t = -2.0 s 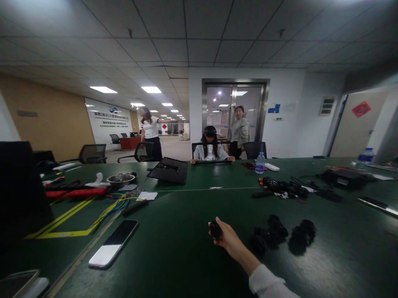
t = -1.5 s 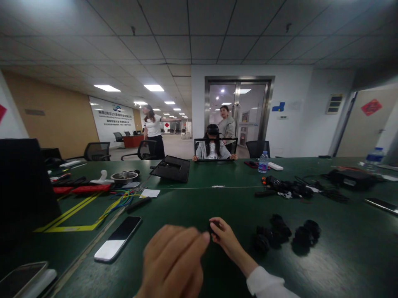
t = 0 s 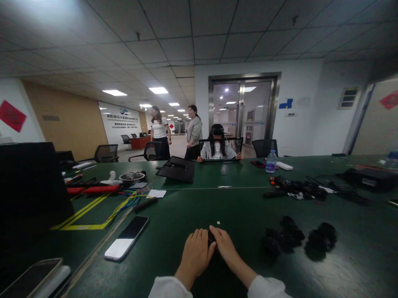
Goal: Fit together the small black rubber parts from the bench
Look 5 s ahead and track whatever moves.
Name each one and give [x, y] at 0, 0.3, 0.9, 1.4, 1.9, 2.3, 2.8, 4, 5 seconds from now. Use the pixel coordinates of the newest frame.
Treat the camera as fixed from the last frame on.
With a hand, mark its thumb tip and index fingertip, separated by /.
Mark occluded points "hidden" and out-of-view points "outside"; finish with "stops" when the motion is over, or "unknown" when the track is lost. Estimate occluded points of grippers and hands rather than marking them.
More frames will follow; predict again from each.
left hand: [212, 241]/[210, 233] [214, 238]/[210, 231] [208, 229]/[213, 241] [211, 237]/[210, 227] [208, 243]/[209, 229] [209, 242]/[210, 231] [209, 240]/[210, 233] [204, 231]/[208, 241] [207, 243]/[209, 229]
right hand: [210, 225]/[207, 236] [213, 226]/[209, 235] [211, 229]/[210, 238] [212, 228]/[208, 230] [211, 231]/[208, 232] [212, 231]/[208, 234] [212, 233]/[207, 235] [210, 238]/[207, 231] [212, 232]/[208, 230]

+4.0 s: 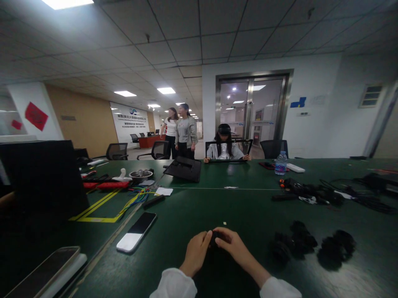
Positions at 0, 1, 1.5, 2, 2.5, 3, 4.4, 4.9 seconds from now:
small black rubber part: [214, 238] [214, 234] [214, 235] [214, 233] [215, 236] [215, 235] [214, 233] [215, 230]
left hand: [211, 231]/[214, 241] [213, 243]/[215, 229] [214, 242]/[215, 230] [215, 237]/[216, 233] [211, 232]/[213, 243] [214, 246]/[215, 228] [213, 235]/[213, 231] [213, 243]/[212, 226]

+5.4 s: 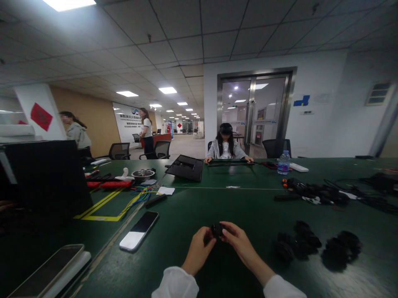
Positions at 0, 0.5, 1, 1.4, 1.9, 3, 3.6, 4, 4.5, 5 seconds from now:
left hand: [215, 239]/[215, 236] [218, 242]/[220, 241] [218, 241]/[221, 235] [216, 242]/[219, 228] [217, 244]/[218, 229] [216, 239]/[218, 243] [217, 240]/[212, 228] [215, 237]/[212, 226] [214, 234]/[213, 234] [216, 236]/[214, 232]

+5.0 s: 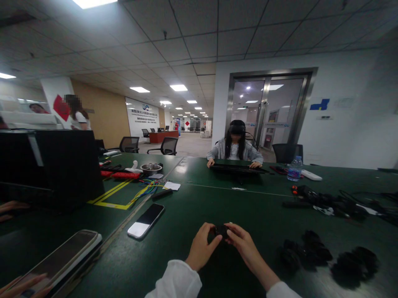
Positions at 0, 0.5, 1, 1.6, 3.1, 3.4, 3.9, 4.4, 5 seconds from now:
small black rubber part: [222, 232] [222, 232] [223, 231] [225, 233] [240, 224] stops
small black rubber mating part: [215, 233] [215, 234] [216, 233] [217, 234] [205, 222] [202, 220] [195, 217] [197, 217] [209, 221]
left hand: [220, 235]/[219, 231] [221, 238]/[218, 234] [221, 236]/[220, 232] [219, 230]/[219, 233] [200, 218]/[209, 226] [196, 217]/[206, 222] [193, 216]/[197, 218] [198, 222]/[194, 213] [207, 225]/[207, 214]
right hand: [230, 230]/[225, 225] [230, 229]/[226, 224] [230, 230]/[225, 226] [228, 232]/[224, 226] [243, 223]/[241, 221] [245, 224]/[243, 220] [245, 223]/[243, 218] [240, 224]/[241, 219] [241, 220]/[233, 220]

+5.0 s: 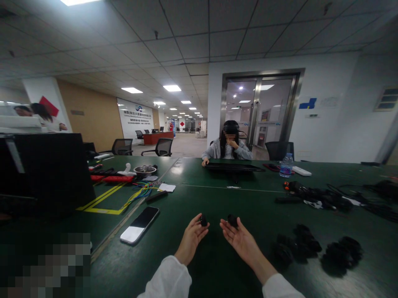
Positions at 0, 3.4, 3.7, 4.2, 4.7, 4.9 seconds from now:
small black rubber part: [233, 221] [377, 268] stops
black rubber part assembly: [282, 252] [281, 248] [267, 242] [244, 233] [218, 231] [215, 235]
left hand: [201, 225]/[201, 214] [206, 229]/[210, 222] [206, 229]/[210, 223] [206, 228]/[210, 223] [218, 243]/[216, 223] [219, 244]/[218, 225]
right hand: [235, 218]/[227, 219] [286, 242]/[282, 234] [269, 249]/[266, 243] [243, 236]/[238, 234] [226, 225]/[221, 223] [221, 231]/[218, 227]

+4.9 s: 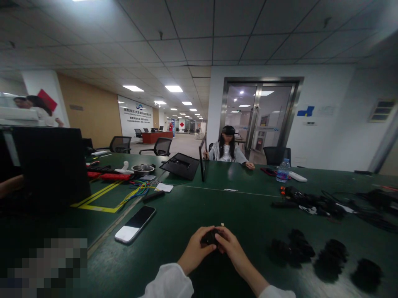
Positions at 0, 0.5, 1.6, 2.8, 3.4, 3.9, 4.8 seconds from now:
left hand: [215, 246]/[215, 227] [214, 246]/[216, 229] [215, 241]/[215, 231] [217, 245]/[214, 231] [220, 240]/[217, 236] [220, 239]/[217, 236] [215, 228]/[218, 242]
right hand: [217, 233]/[214, 229] [218, 229]/[214, 232] [218, 226]/[211, 234] [218, 226]/[213, 240] [222, 227]/[216, 240] stops

